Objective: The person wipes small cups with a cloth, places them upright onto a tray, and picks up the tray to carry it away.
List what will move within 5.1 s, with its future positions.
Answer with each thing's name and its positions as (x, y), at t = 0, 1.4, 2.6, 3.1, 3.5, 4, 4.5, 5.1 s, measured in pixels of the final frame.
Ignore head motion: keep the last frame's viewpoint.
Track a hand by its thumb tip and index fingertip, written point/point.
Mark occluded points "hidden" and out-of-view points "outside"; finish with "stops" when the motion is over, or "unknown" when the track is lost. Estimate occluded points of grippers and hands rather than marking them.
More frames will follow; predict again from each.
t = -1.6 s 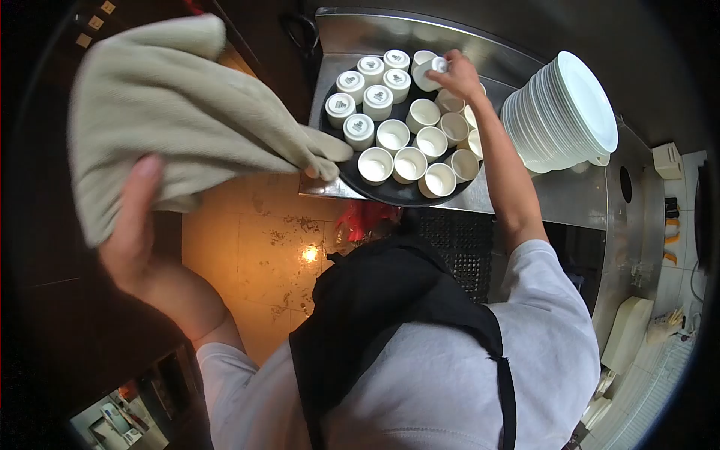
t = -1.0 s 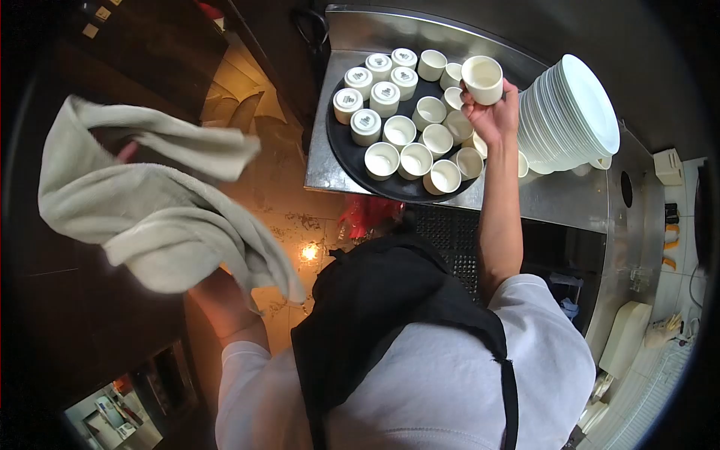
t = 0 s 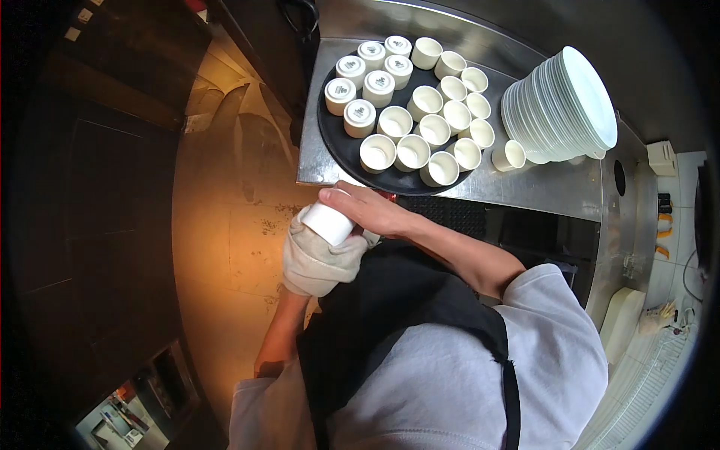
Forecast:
beige cloth: (318, 259) (335, 229) (298, 224) (259, 259) (330, 276) (392, 335) (404, 371) (413, 402)
small white cup: (330, 220) (318, 216) (432, 57) (424, 72) hidden hidden hidden hidden
small white cup: (397, 47) (397, 47) (397, 47) (397, 47) hidden hidden hidden (383, 356)
left hand: (341, 246)/(332, 223) (347, 240)/(335, 214) (328, 217)/(328, 191) (291, 239)/(280, 223) (329, 260)/(315, 255) (397, 308)/(378, 313) unknown
right hand: (323, 198)/(328, 203) (322, 202)/(313, 181) (422, 61)/(444, 62) (426, 68)/(436, 66) (402, 59)/(383, 35) (395, 41)/(372, 26) unknown

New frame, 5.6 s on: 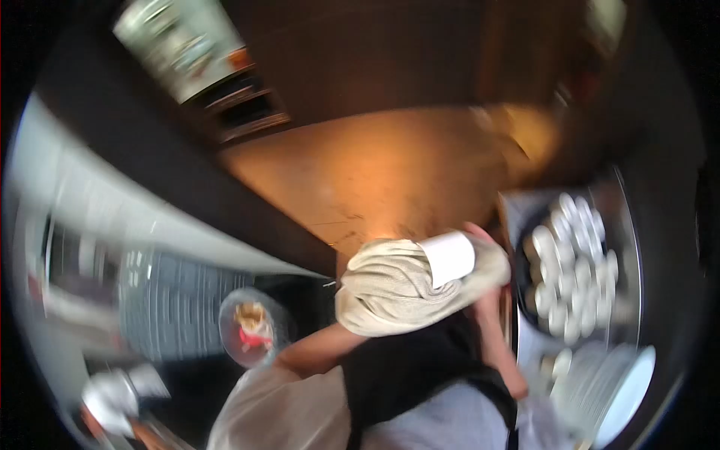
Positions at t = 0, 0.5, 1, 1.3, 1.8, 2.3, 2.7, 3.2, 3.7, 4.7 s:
beige cloth: (394, 287) (522, 281) (599, 229) (603, 237) (585, 144) (527, 211) (569, 255) (547, 272) (542, 271) (585, 244)
small white cup: (448, 258) (530, 259) (617, 235) (614, 240) (609, 247) stops
small white cup: (593, 249) (593, 249) (593, 249) (593, 249) (594, 247) (588, 247) (586, 249) (545, 233) (572, 236) (606, 239)
left hand: (439, 289)/(444, 261) (530, 285)/(538, 261) (611, 243)/(615, 238) (614, 254)/(612, 251) (589, 142)/(589, 133) (527, 192)/(529, 187) (573, 269)/(582, 258) (553, 285)/(567, 264) (532, 285)/(542, 273) (595, 252)/(600, 245)
right hand: (472, 251)/(466, 232) (546, 268)/(538, 259) (530, 301)/(534, 289) (541, 312)/(541, 303) (599, 261)/(608, 252) (597, 249)/(604, 236) (599, 261)/(609, 249) (541, 286)/(540, 263) (561, 271)/(572, 261) (519, 293)/(521, 287)

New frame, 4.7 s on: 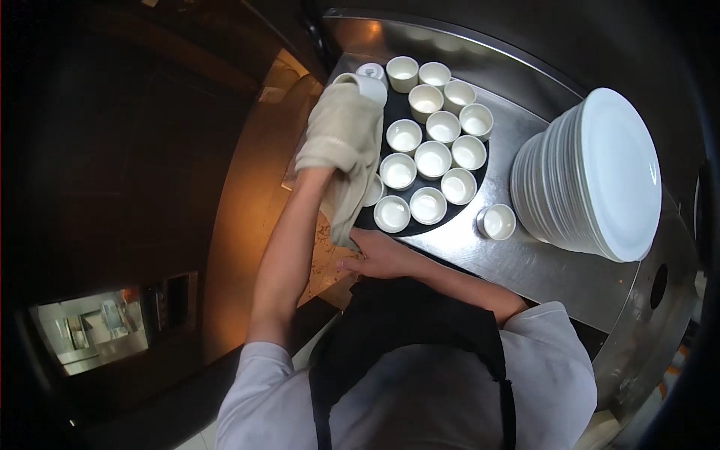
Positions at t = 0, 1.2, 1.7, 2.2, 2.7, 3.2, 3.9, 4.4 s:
beige cloth: (341, 141) (218, 241) (258, 269) (314, 283) (283, 269) (312, 275) (347, 146) (327, 155)
small white cup: (366, 89) (393, 98) stops
small white cup: hidden (359, 113) (352, 106) (320, 235) (242, 257) (314, 246) (369, 108) (375, 124)
left hand: (362, 126)/(362, 110) (193, 226)/(189, 211) (254, 252)/(245, 230) (347, 263)/(328, 237) (293, 273)/(258, 252) (338, 278)/(318, 249) (369, 126)/(363, 123) (343, 148)/(353, 131)
right hand: (341, 267)/(351, 245) (367, 117)/(347, 101) (362, 117)/(349, 87) (309, 215)/(329, 223) (322, 224)/(310, 207) (308, 236)/(298, 223) (347, 270)/(341, 266) (375, 235)/(368, 230)

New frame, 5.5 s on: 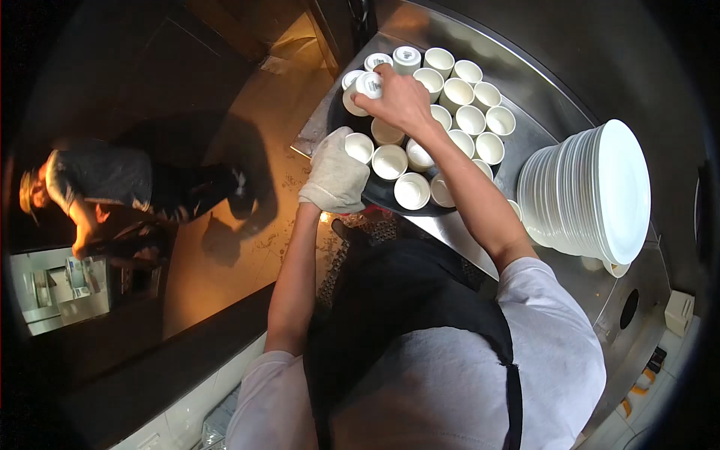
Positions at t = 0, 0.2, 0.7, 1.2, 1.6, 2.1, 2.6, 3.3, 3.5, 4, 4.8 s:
beige cloth: (335, 174) (334, 176) (339, 176) (300, 219) (319, 255) (283, 247) (288, 232) (292, 190) (323, 139) (335, 138) (272, 181)
small white cup: (363, 92) (366, 88) (367, 92) (349, 144) (319, 212) (244, 223) (260, 177) (278, 138) (342, 101) (344, 111) (338, 122)
small white cup: (352, 80) (352, 80) (352, 80) (352, 80) (352, 80) (352, 80) (352, 80) (352, 80) (352, 80) (352, 80) (340, 69)
left hand: (363, 159)/(359, 149) (360, 163)/(356, 155) (364, 159)/(349, 142) (342, 215)/(319, 176) (349, 239)/(341, 213) (292, 236)/(280, 230) (303, 244)/(293, 221) (300, 175)/(285, 159) (327, 137)/(324, 118) (348, 140)/(350, 129) (271, 156)/(274, 134)
right hand: (358, 99)/(381, 76) (361, 89)/(385, 71) (376, 82)/(383, 80) (366, 126)/(355, 131) (315, 189)/(322, 207) (309, 213)/(304, 180) (292, 215)/(280, 202) (325, 224)/(321, 200) (344, 240)/(348, 213) (392, 151)/(387, 136) (349, 87)/(343, 50)

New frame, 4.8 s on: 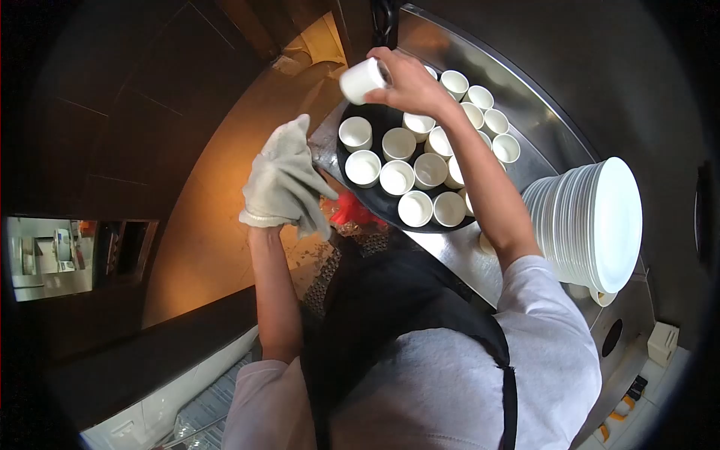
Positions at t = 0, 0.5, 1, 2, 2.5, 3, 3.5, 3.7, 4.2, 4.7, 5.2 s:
beige cloth: (283, 182) (296, 230) (287, 243) (342, 136) (359, 125) (345, 126) (320, 137) (338, 176) (282, 229) (301, 212) (302, 197)
small white cup: (363, 81) (280, 170) (291, 206) (377, 90) (379, 103) (381, 115) stops
small white cup: (396, 85) (396, 85) (396, 85) (396, 85) (396, 85) (395, 87) (381, 76) (349, 121) (286, 180) (292, 180) (296, 157)
left hand: (287, 158)/(291, 136) (300, 208)/(285, 182) (305, 230)/(284, 196) (362, 116)/(362, 110) (385, 115)/(374, 114) (367, 114)/(367, 114) (361, 118)/(366, 92) (360, 159)/(361, 140) (306, 205)/(278, 184) (309, 210)/(301, 181) (292, 194)/(280, 172)
right hand: (370, 100)/(369, 62) (306, 196)/(290, 173) (305, 183)/(290, 171) (345, 241)/(346, 214) (428, 129)/(424, 122) (395, 88)/(383, 69) (387, 90)/(391, 63) (352, 102)/(357, 123) (311, 165)/(299, 146) (313, 175)/(298, 157) (317, 195)/(313, 141)

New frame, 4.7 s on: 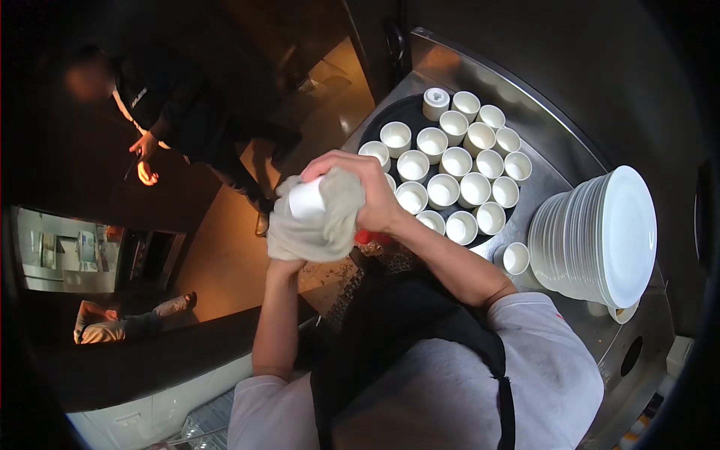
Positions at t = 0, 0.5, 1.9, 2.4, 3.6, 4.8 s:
beige cloth: (315, 227) (317, 214) (298, 244) (307, 249) (346, 261) (334, 268)
small white cup: (307, 199) (312, 178) (411, 112) (417, 119) stops
small white cup: (435, 102) (435, 102) (435, 102) (433, 96) (356, 217) (316, 221)
left hand: (324, 226)/(317, 200) (308, 212)/(298, 192) (322, 226)/(326, 228) (311, 243)/(324, 221) (382, 244)/(367, 218) (349, 259)/(335, 236)
right hand: (323, 194)/(311, 179) (328, 212)/(325, 164) (406, 128)/(421, 118) (416, 106)/(417, 103) (366, 206)/(361, 201) (349, 251)/(342, 227)

